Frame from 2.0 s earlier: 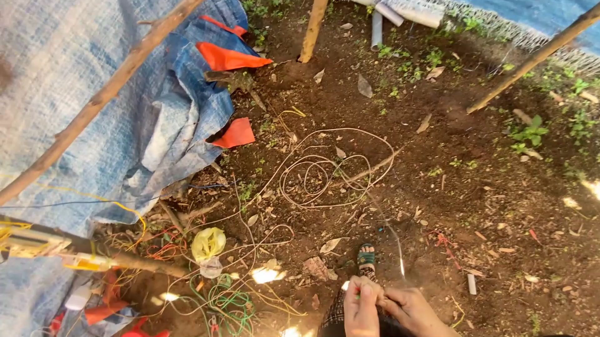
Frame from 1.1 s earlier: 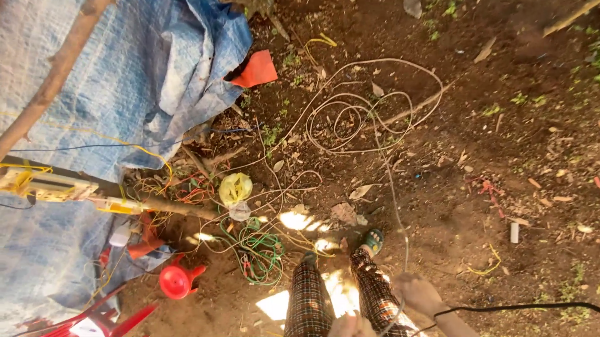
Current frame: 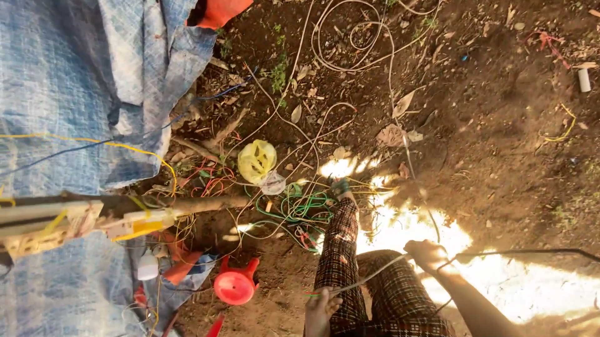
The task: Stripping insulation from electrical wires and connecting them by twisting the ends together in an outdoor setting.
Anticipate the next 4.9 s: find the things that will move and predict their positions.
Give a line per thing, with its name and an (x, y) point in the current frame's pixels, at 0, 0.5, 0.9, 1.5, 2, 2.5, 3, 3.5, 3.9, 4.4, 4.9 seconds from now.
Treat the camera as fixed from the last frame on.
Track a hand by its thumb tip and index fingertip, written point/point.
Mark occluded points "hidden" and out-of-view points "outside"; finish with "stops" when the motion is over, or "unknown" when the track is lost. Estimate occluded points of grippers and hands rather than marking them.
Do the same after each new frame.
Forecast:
grey electrical cable: (431, 220) (379, 243) (366, 253) (346, 215) (338, 212) (305, 220) (255, 267) (257, 288) (263, 312) outside (248, 326)
left hand: (323, 290)/(331, 289) (282, 312)/(293, 307) (260, 286)/(268, 280) unknown
right hand: (410, 250)/(410, 258) (359, 259)/(358, 258) (340, 272)/(340, 269) (281, 251)/(283, 250) unknown

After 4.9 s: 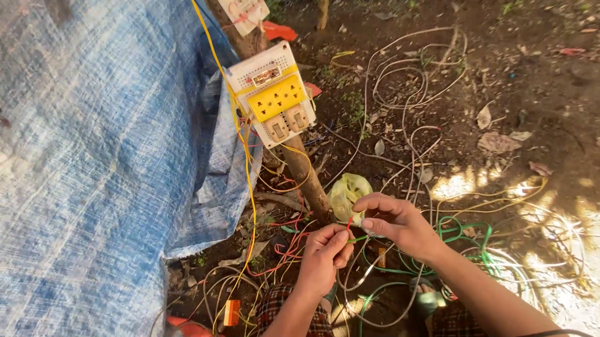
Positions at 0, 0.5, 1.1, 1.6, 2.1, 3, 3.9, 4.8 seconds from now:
grey electrical cable: (389, 323) (377, 285) (371, 274) (366, 269) (367, 270) (367, 266) (368, 271) (369, 253)
left hand: (345, 234)/(350, 240) (349, 230)/(354, 235) (352, 230)/(359, 234) (352, 233)/(355, 234) (348, 227)/(351, 227) (352, 228)/(355, 231) (343, 221)/(347, 220) (320, 235)/(325, 233)
right hand: (364, 225)/(355, 214) (357, 215)/(352, 216) (359, 219)/(353, 214) (362, 230)/(362, 230) (360, 227)/(356, 220) (362, 225)/(358, 216) (360, 227)/(358, 215) (427, 220)/(423, 211)

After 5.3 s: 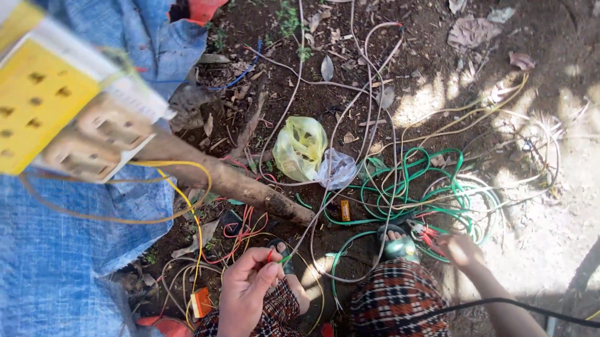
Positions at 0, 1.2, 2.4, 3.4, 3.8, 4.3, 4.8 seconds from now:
grey electrical cable: (356, 280) (334, 333) (331, 333) (329, 333) (334, 327) stops
red-handled pliers: (427, 235) (519, 211) (313, 295) (328, 308) (329, 288) (319, 306) (321, 316)
left hand: (274, 268)/(279, 259) (270, 262)/(275, 254) (283, 290)/(291, 287) (287, 301)/(289, 299) (287, 291)/(290, 289) (293, 294)/(296, 295) (296, 299)/(295, 301)
right hand: (441, 246)/(440, 246) (492, 243)/(502, 236) (358, 262)/(355, 249) (374, 300)/(363, 297) (369, 271)/(359, 253) (369, 276)/(352, 259) (369, 301)/(365, 292)

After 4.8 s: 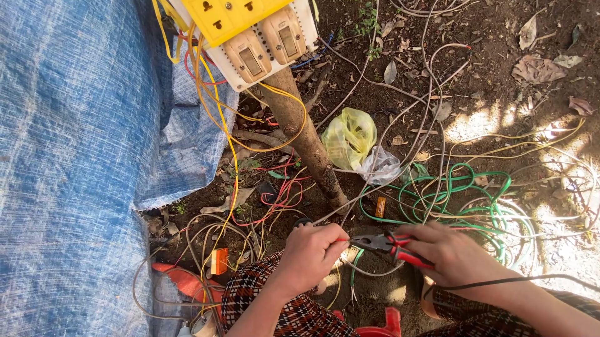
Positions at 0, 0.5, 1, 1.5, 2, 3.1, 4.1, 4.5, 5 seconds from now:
red-handled pliers: (390, 245) (389, 233) (388, 241) (399, 236) (390, 237) (396, 231) (392, 238) (392, 242) (399, 226)
left hand: (345, 246)/(343, 248) (338, 240)/(343, 239) (341, 246)/(344, 247) (336, 238)/(341, 236) (343, 241)/(345, 242) (338, 238)/(344, 235) (342, 245)/(346, 245) (344, 244)/(345, 246) (337, 232)/(342, 229)
right hand: (411, 262)/(406, 255) (409, 242)/(405, 228) (414, 244)/(410, 235) (414, 248)/(411, 234) (421, 241)/(408, 230) (414, 243)/(410, 230) (422, 244)/(411, 230) (418, 247)/(413, 235) (416, 241)/(409, 227)

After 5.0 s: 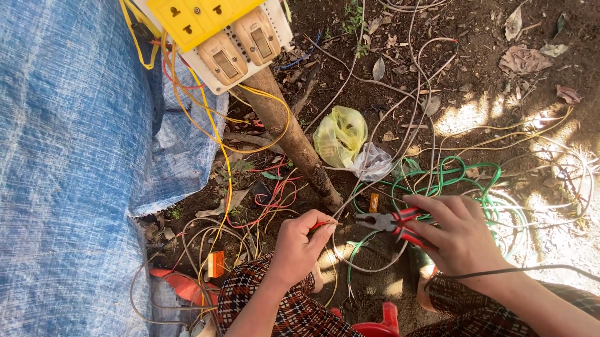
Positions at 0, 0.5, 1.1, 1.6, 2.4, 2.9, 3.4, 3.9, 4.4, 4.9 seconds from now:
red-handled pliers: (394, 223) (385, 232) (389, 247) (383, 227) (384, 237) (382, 226) (380, 231) (384, 235) (390, 220) (383, 230)
left hand: (330, 230)/(335, 227) (338, 240)/(340, 240) (337, 239)/(342, 240) (332, 233)/(337, 229) (335, 238)/(339, 234) (331, 233)/(337, 230) (333, 236)/(337, 238) (335, 238)/(339, 236) (329, 226)/(336, 224) (333, 234)/(340, 232)
right hand: (411, 238)/(403, 223) (413, 239)/(400, 225) (413, 272)/(395, 258) (408, 239)/(400, 223) (405, 256)/(397, 247) (405, 237)/(400, 221) (416, 241)/(400, 226) (410, 252)/(397, 237) (415, 239)/(402, 220) (415, 236)/(400, 224)

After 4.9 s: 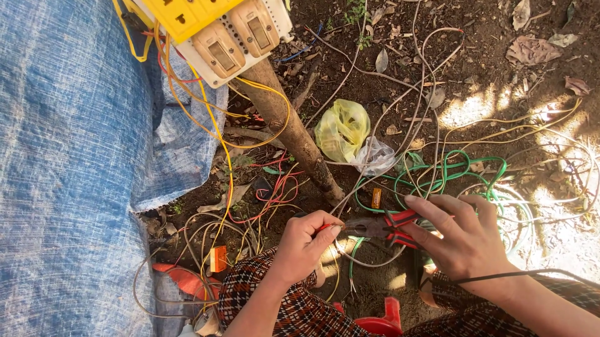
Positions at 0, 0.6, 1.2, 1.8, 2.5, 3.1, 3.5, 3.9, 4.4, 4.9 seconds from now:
right hand: (418, 235)/(404, 223) (419, 238)/(411, 229) (415, 256)/(402, 244) (417, 235)/(408, 218) (421, 237)/(413, 224) (415, 250)/(397, 231) (420, 233)/(404, 219) (421, 236)/(405, 223) (407, 258)/(397, 247) (415, 236)/(403, 221)

